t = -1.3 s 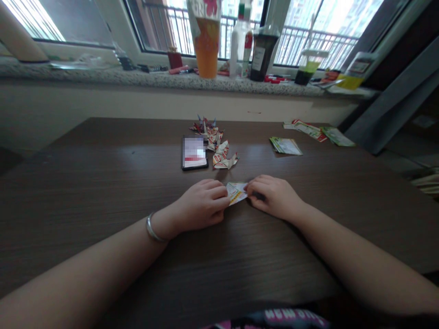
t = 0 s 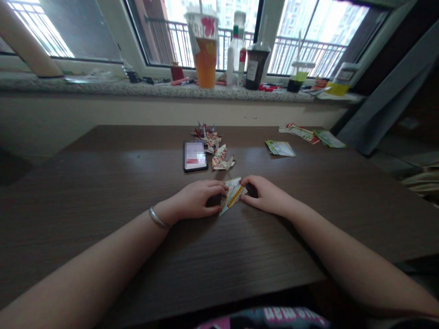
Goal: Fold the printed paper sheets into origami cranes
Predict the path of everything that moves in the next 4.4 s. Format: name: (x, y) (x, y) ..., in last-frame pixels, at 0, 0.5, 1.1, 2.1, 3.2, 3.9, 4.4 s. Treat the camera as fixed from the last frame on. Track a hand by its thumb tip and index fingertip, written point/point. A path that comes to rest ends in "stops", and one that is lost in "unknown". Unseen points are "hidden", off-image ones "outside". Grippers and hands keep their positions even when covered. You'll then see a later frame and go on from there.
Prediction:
green and white printed paper sheet: (233, 193) (235, 194) (235, 197) (227, 191) (228, 184) stops
left hand: (220, 208)/(228, 199) (227, 207)/(233, 198) (227, 211)/(234, 199) (223, 210)/(230, 208) (225, 208)/(236, 197) (224, 210)/(236, 193) (226, 205)/(234, 193)
right hand: (242, 197)/(240, 188) (246, 216)/(245, 204) (247, 208)/(238, 205) (236, 195)/(234, 196) (237, 184)/(238, 183) (237, 182)/(238, 176) (237, 182)/(241, 185)

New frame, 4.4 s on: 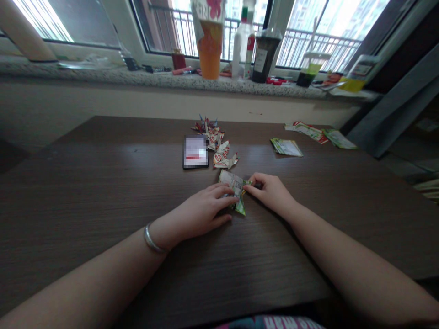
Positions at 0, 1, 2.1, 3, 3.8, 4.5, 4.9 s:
left hand: (231, 217)/(241, 202) (232, 204)/(235, 176) (232, 197)/(233, 190) (234, 199)/(233, 197) stops
right hand: (244, 187)/(250, 191) (242, 191)/(242, 194) (240, 196)/(241, 197) (241, 198)/(240, 199) (242, 197)/(241, 197) (241, 201)/(240, 202) (244, 199)/(242, 199)

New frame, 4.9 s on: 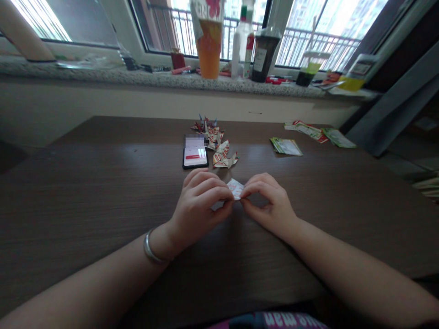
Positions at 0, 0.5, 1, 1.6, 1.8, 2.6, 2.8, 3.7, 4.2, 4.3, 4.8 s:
left hand: (232, 198)/(232, 201) (232, 198)/(234, 202) (232, 202)/(233, 203) (232, 200)/(232, 203) (231, 199)/(231, 202) (230, 200)/(233, 201) (227, 193)/(229, 188) (226, 193)/(226, 192) (227, 198)/(229, 183) (226, 196)/(230, 185) (222, 194)/(221, 192)
right hand: (244, 199)/(242, 199) (242, 201)/(242, 200) (243, 201)/(243, 201) (244, 198)/(243, 198) (247, 196)/(246, 198) (244, 197)/(243, 199) (249, 192)/(247, 194) (248, 188)/(245, 176) (246, 195)/(244, 195) (245, 196)/(244, 196) (246, 198)/(245, 199)

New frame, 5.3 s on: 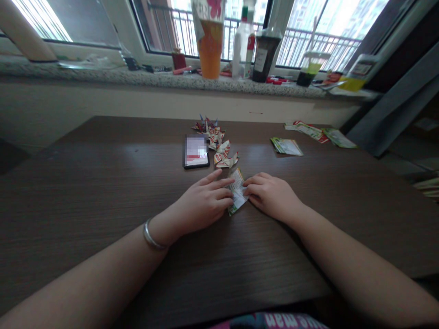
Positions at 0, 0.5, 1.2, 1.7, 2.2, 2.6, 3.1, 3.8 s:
left hand: (227, 205)/(233, 206) (227, 206)/(235, 205) (229, 211)/(240, 209) (228, 213)/(241, 210) (230, 214)/(241, 206) (231, 214)/(242, 206) (233, 213)/(241, 205) (234, 218)/(238, 176)
right hand: (249, 196)/(245, 197) (246, 203)/(237, 196) (242, 198)/(239, 197) (243, 194)/(242, 191) (245, 187)/(242, 187) (245, 188)/(245, 180) (244, 188)/(250, 190) (244, 190)/(246, 190)

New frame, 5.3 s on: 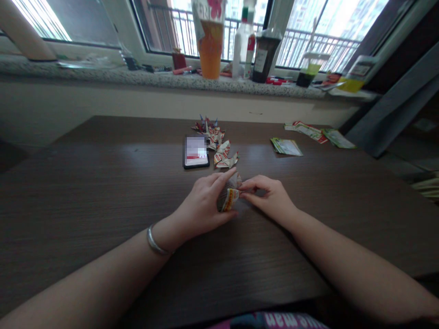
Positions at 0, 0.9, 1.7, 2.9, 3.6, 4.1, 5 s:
left hand: (234, 211)/(236, 170) (236, 207)/(233, 168) (228, 191)/(222, 179) (231, 202)/(231, 176) (233, 197)/(234, 192) (233, 196)/(233, 182) (237, 198)/(238, 189)
right hand: (241, 195)/(238, 190) (242, 189)/(244, 188) (246, 195)/(243, 198) (244, 197)/(241, 198) (240, 195)/(238, 192) (242, 194)/(241, 194) (242, 194)/(242, 197)

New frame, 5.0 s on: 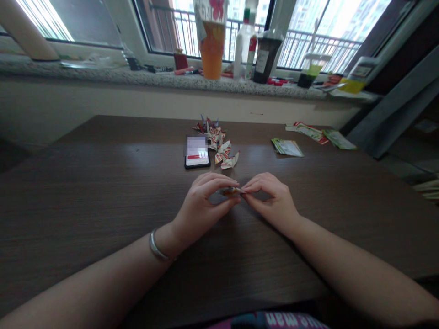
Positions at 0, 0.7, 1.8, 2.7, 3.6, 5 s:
left hand: (238, 198)/(239, 189) (237, 197)/(238, 198) (235, 195)/(235, 198) (234, 194)/(234, 198) (233, 197)/(233, 202) (235, 198)/(231, 202)

